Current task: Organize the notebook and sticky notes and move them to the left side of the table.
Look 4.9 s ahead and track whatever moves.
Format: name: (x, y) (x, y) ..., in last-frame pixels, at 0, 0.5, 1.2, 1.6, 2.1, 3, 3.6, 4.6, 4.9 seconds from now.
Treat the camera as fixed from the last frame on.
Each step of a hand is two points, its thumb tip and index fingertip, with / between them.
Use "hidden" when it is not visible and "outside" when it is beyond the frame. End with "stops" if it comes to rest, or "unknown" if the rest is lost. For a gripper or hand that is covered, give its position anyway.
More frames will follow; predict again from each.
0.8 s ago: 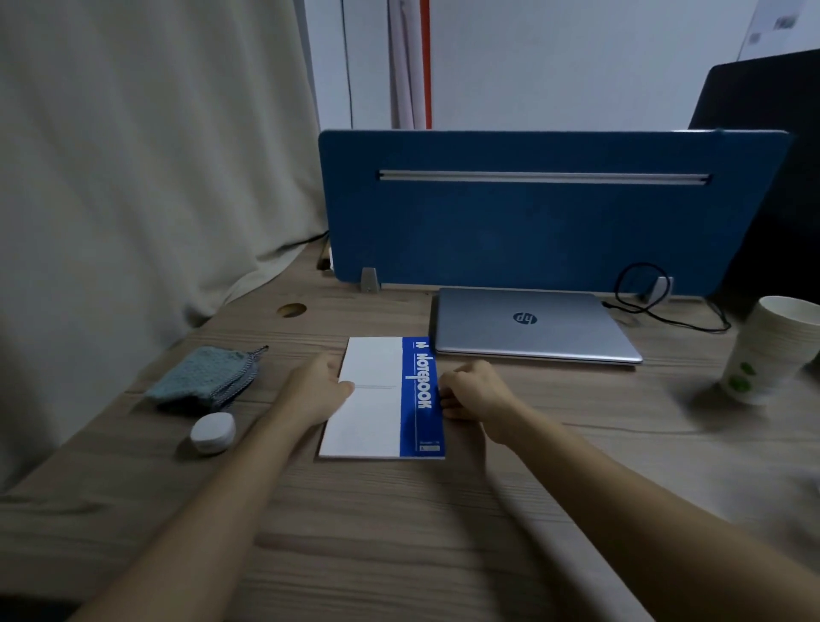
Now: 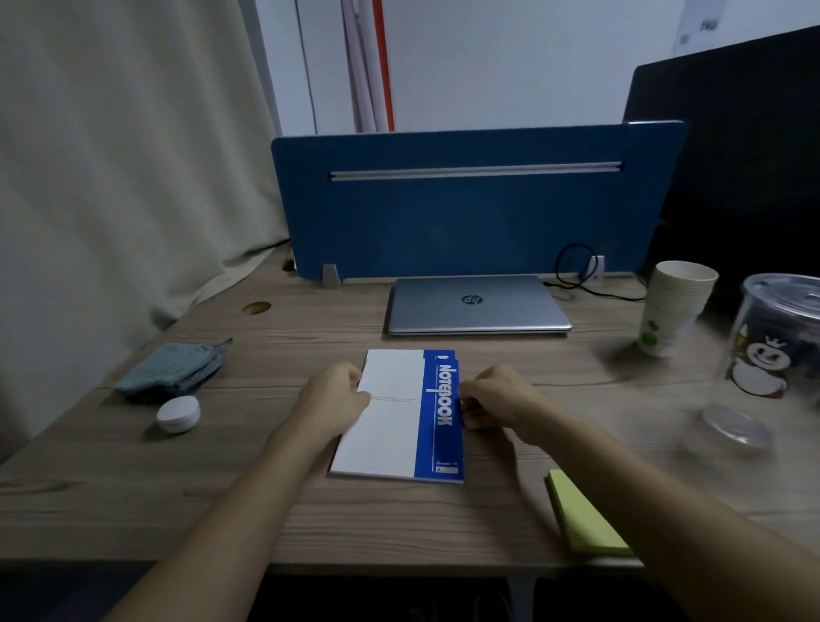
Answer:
white and blue notebook: (404, 412) (406, 405) (404, 392) stops
yellow sticky note pad: (589, 516) (589, 516) (589, 516) (589, 516) (594, 502) (611, 469) (454, 411) (361, 309) (362, 300)
left hand: (363, 394)/(361, 380) (366, 382)/(363, 369) (431, 391)/(428, 372) (568, 488)/(553, 433) (601, 554)/(572, 432) (616, 504)/(588, 404) (456, 445)/(446, 361) (358, 321)/(355, 290) (359, 310)/(358, 283)
right hand: (455, 388)/(459, 399) (454, 374)/(457, 386) (511, 394)/(510, 399) (580, 441)/(573, 436) (642, 560)/(590, 455) (640, 508)/(605, 416) (466, 437)/(454, 373) (425, 328)/(426, 307) (420, 315)/(423, 299)

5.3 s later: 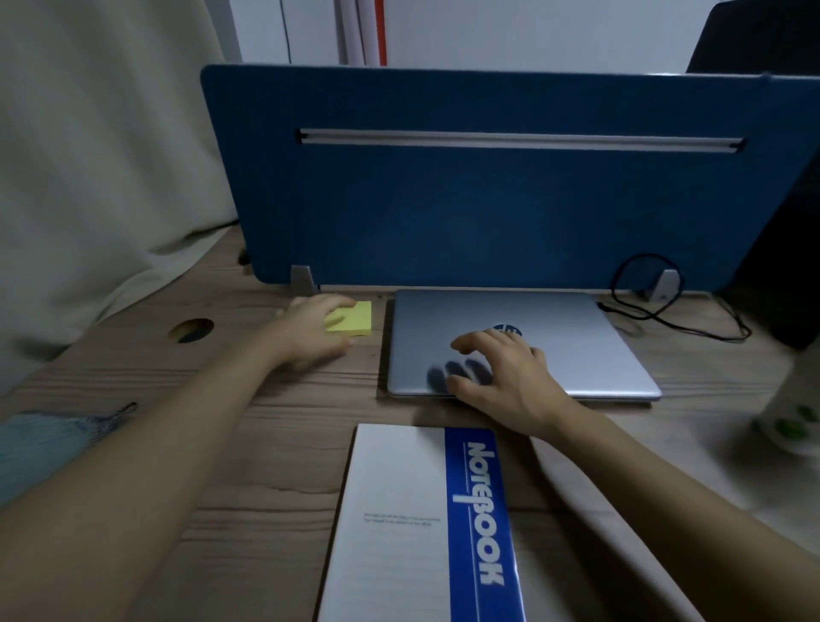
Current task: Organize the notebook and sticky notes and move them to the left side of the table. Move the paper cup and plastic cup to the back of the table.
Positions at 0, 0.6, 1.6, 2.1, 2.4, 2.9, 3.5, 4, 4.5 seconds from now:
stack of white paper cups: (799, 404) (799, 404) (799, 404) outside (754, 339) (653, 299) (643, 290) (650, 295) (650, 296)
clear lidded plastic cup with snowman logo: outside outside outside outside outside outside outside (815, 325) (755, 290)
left hand: (354, 340)/(354, 301) (651, 472)/(649, 407) outside/(793, 377) outside/(788, 342) (789, 384)/(721, 318) (679, 333)/(631, 293) (669, 317)/(625, 283) (682, 331)/(622, 281) (658, 325)/(611, 271)
right hand: (448, 371)/(452, 338) (740, 548)/(713, 468) outside outside outside (818, 414)/outside (771, 378)/outside (761, 359)/outside (709, 328)/(770, 284)

